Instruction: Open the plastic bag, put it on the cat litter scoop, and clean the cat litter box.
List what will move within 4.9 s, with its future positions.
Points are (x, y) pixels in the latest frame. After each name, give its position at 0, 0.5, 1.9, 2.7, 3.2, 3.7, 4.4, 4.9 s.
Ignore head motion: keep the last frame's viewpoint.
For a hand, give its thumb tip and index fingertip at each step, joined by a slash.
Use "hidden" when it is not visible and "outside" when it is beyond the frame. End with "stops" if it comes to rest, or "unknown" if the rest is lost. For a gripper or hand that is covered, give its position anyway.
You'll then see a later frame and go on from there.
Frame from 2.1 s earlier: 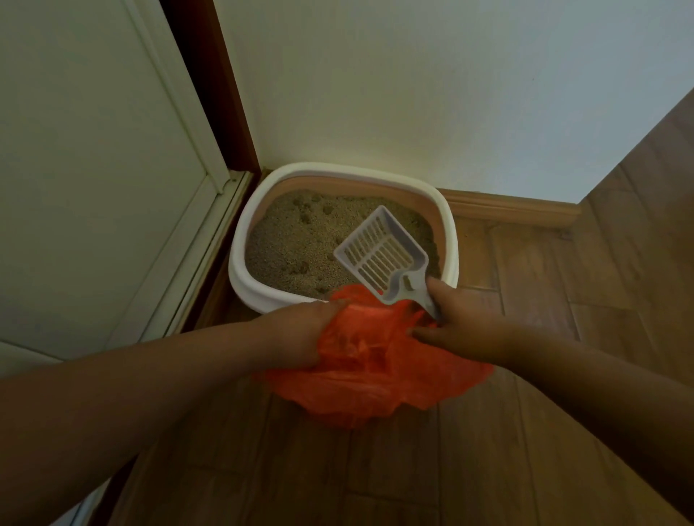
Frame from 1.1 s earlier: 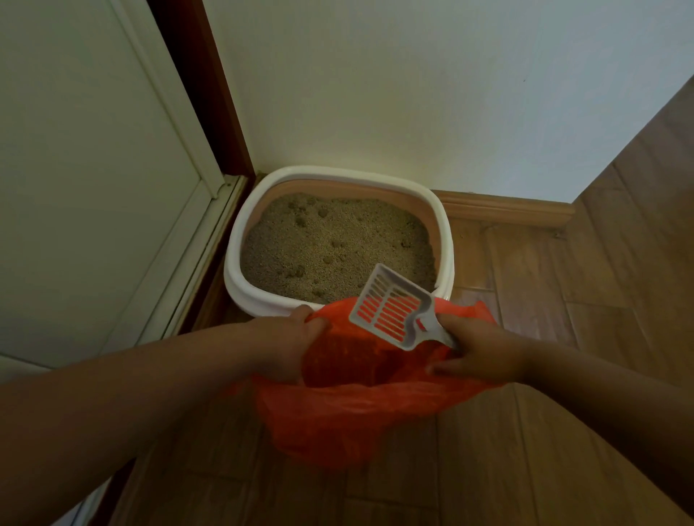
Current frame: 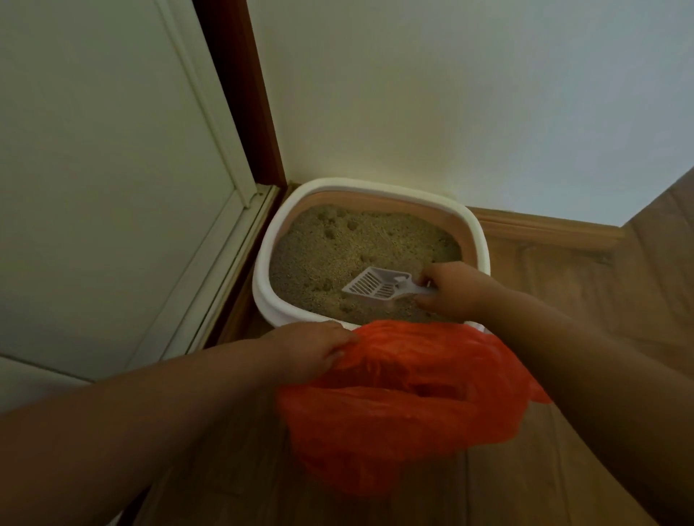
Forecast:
red plastic bag: (401, 401) (401, 409) (346, 400) (405, 394) (402, 392) (403, 390) (399, 401) (398, 399)
grey slotted litter scoop: (387, 285) (393, 314) (321, 273) (396, 273) (422, 275) (423, 276) (419, 344) (413, 349)
left hand: (342, 352)/(363, 337) (341, 340)/(364, 332) (310, 314)/(326, 310) (356, 318)/(368, 320) (358, 337)/(369, 312) (369, 379)/(369, 300) (343, 383)/(361, 289) (343, 381)/(360, 288)
right hand: (414, 295)/(419, 289) (420, 320)/(430, 322) (343, 289)/(346, 293) (429, 300)/(427, 285) (450, 300)/(449, 290) (463, 300)/(459, 286) (465, 339)/(455, 323) (454, 342)/(444, 331)

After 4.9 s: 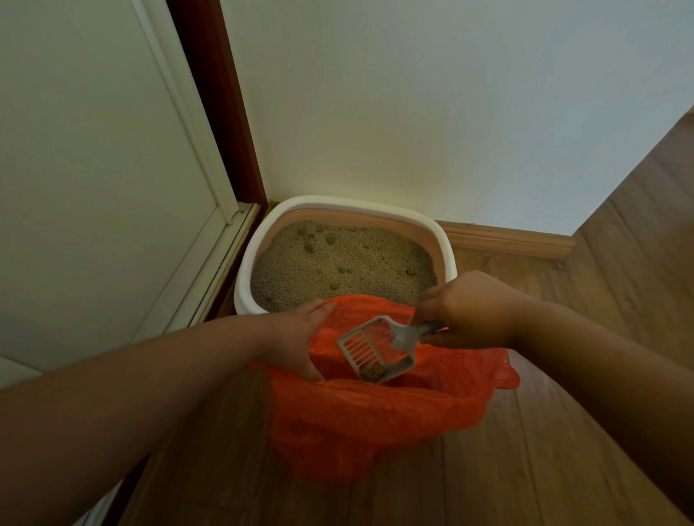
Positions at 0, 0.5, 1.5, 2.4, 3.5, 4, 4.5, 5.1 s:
red plastic bag: (374, 396) (374, 393) (362, 392) (347, 379) (371, 382) (378, 385) stops
grey slotted litter scoop: (385, 346) (374, 329) (365, 294) (326, 260) (351, 252) (389, 269) (392, 275) (389, 271)
left hand: (322, 381)/(337, 294) (322, 378)/(338, 294) (322, 365)/(330, 302) (312, 329)/(319, 293) (310, 333)/(319, 301) (326, 329)/(336, 289) (326, 328)/(341, 292) (320, 325)/(338, 318)
right hand: (421, 337)/(412, 328) (419, 323)/(413, 312) (380, 303)/(388, 311) (340, 266)/(342, 275) (381, 273)/(380, 262) (423, 290)/(421, 276) (427, 295)/(423, 282) (429, 293)/(424, 279)

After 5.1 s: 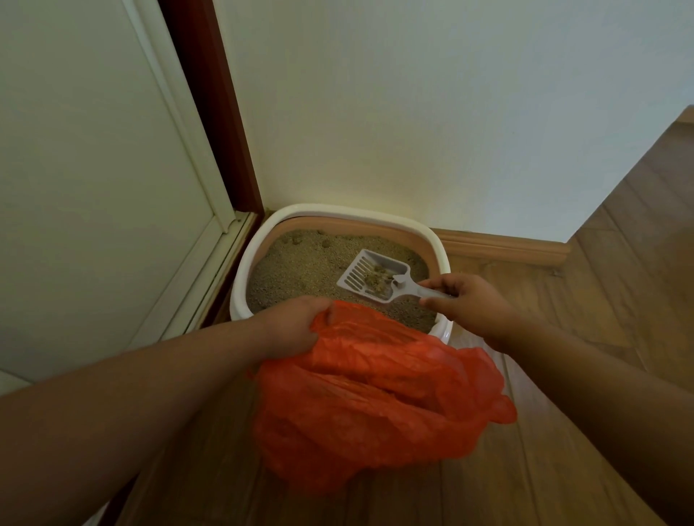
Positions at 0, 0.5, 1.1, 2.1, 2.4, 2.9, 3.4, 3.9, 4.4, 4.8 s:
red plastic bag: (374, 396) (371, 394) (370, 396) (369, 388) (367, 387) (358, 388) (356, 391) (360, 393) (358, 387) (355, 378)
grey slotted litter scoop: (383, 279) (384, 322) (380, 346) (415, 283) (412, 291) (403, 281) (399, 268) (370, 272) (362, 270) (344, 259)
left hand: (314, 333)/(333, 326) (332, 368)/(339, 305) (322, 360)/(335, 297) (309, 346)/(323, 307) (306, 345)/(320, 305) (308, 346)/(321, 307) (307, 348)/(321, 309) (308, 350)/(321, 309) (302, 339)/(313, 306) (304, 335)/(308, 303)
right hand: (423, 301)/(418, 287) (432, 321)/(427, 306) (416, 330)/(403, 324) (430, 287)/(440, 296) (429, 299)/(440, 302) (420, 293)/(421, 283) (404, 295)/(411, 284) (394, 293)/(394, 286) (384, 288)/(391, 279) (363, 266)/(365, 265)

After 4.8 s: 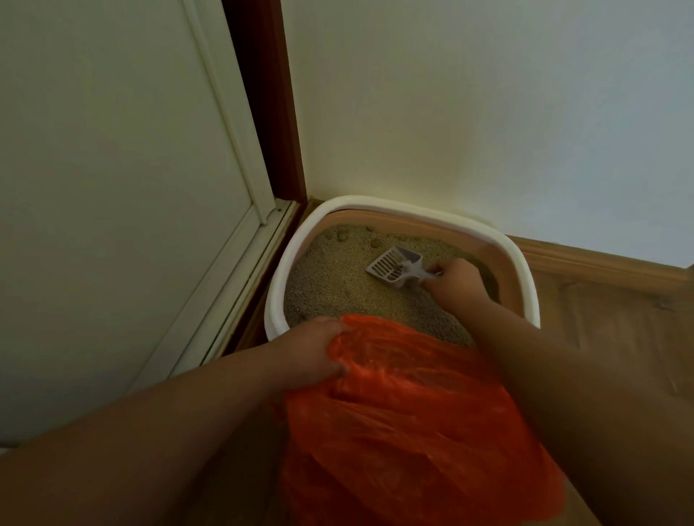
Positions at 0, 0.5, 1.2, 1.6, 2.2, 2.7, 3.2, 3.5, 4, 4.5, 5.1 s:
red plastic bag: (412, 428) (395, 414) (402, 417) (422, 438) (429, 446) (429, 448) (428, 454) stops
grey slotted litter scoop: (400, 268) (370, 252) (372, 245) (414, 279) (459, 305) (455, 314) (448, 393) (451, 413) (443, 400) (444, 388) (454, 328)
left hand: (351, 365)/(356, 322) (350, 366)/(354, 324) (352, 367)/(357, 326) (352, 371)/(363, 331) (360, 378)/(378, 326) (366, 386)/(384, 318) (356, 382)/(381, 311) (359, 382)/(384, 311) (359, 379)/(387, 311) (359, 374)/(385, 315) (354, 375)/(383, 351)
right hand: (424, 279)/(426, 277) (387, 261)/(388, 261) (399, 269)/(400, 260) (458, 308)/(455, 294) (509, 335)/(501, 315) (522, 349)/(512, 326) (520, 407)/(505, 382) (513, 413)/(488, 390) (515, 408)/(490, 387) (510, 393)/(496, 374) (523, 351)/(516, 336)

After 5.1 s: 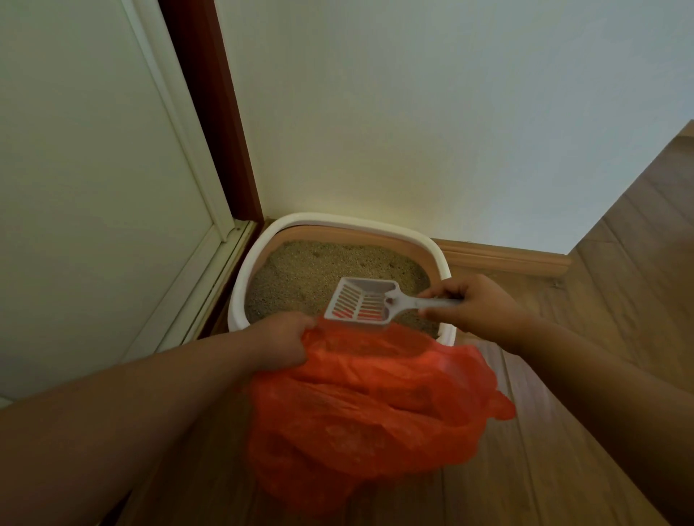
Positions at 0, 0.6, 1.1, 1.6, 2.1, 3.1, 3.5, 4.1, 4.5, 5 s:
red plastic bag: (369, 410) (378, 423) (369, 421) (370, 418) (374, 416) (371, 415) (368, 420) (341, 417) (320, 410) (319, 407)
grey slotted litter scoop: (375, 302) (370, 317) (346, 337) (358, 327) (369, 332) (387, 324) (386, 337) (316, 332) (290, 316) (285, 310)
left hand: (304, 351)/(328, 331) (309, 382)/(331, 363) (294, 380)/(320, 372) (287, 373)/(308, 373) (298, 365)/(315, 362) (314, 370)/(308, 369) (311, 382)/(299, 385) (291, 361)/(302, 349) (280, 362)/(290, 352) (283, 359)/(293, 346)
right hand: (423, 311)/(420, 302) (404, 322)/(407, 316) (371, 338)/(371, 335) (385, 318)/(379, 315) (398, 329)/(391, 323) (406, 317)/(410, 314) (406, 335)/(405, 331) (333, 335)/(333, 336) (310, 321)/(311, 317) (311, 318)/(311, 307)

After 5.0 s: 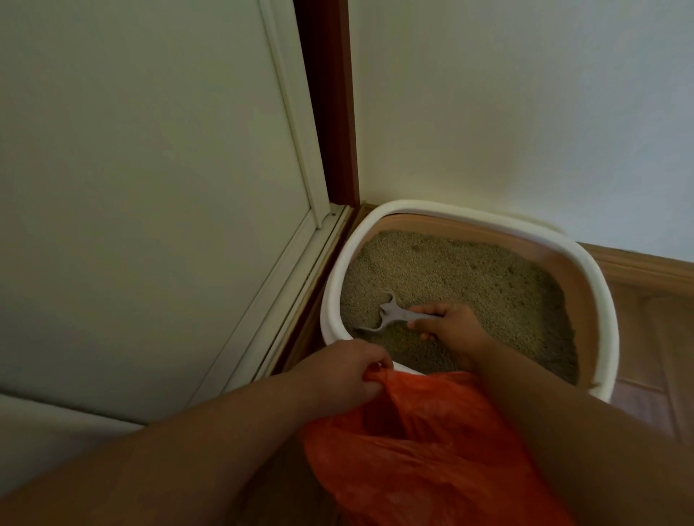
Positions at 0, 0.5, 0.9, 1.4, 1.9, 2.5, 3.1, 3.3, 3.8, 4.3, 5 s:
red plastic bag: (428, 453) (438, 459) (474, 470) (453, 467) (433, 445) (482, 468) (489, 470) (482, 466) (478, 463) (485, 449) (484, 444)
grey slotted litter scoop: (382, 314) (397, 286) (450, 284) (405, 305) (377, 290) (457, 289) (519, 309) (531, 311) (524, 312) (518, 286) (484, 288)
left hand: (385, 382)/(396, 368) (383, 382)/(395, 369) (404, 383)/(416, 370) (396, 379)/(408, 365) (387, 373)/(399, 360) (408, 373)/(419, 364) (420, 371)/(432, 361) (415, 366)/(426, 358) (414, 364)/(425, 351) (414, 365)/(428, 352) (404, 359)/(412, 356)
right hand: (412, 330)/(412, 315) (432, 320)/(431, 306) (495, 315)/(496, 301) (441, 318)/(440, 313) (416, 308)/(410, 295) (499, 322)/(511, 310) (555, 335)/(558, 338) (553, 329)/(555, 342) (548, 325)/(549, 344) (538, 298)/(541, 300) (518, 300)/(521, 302)

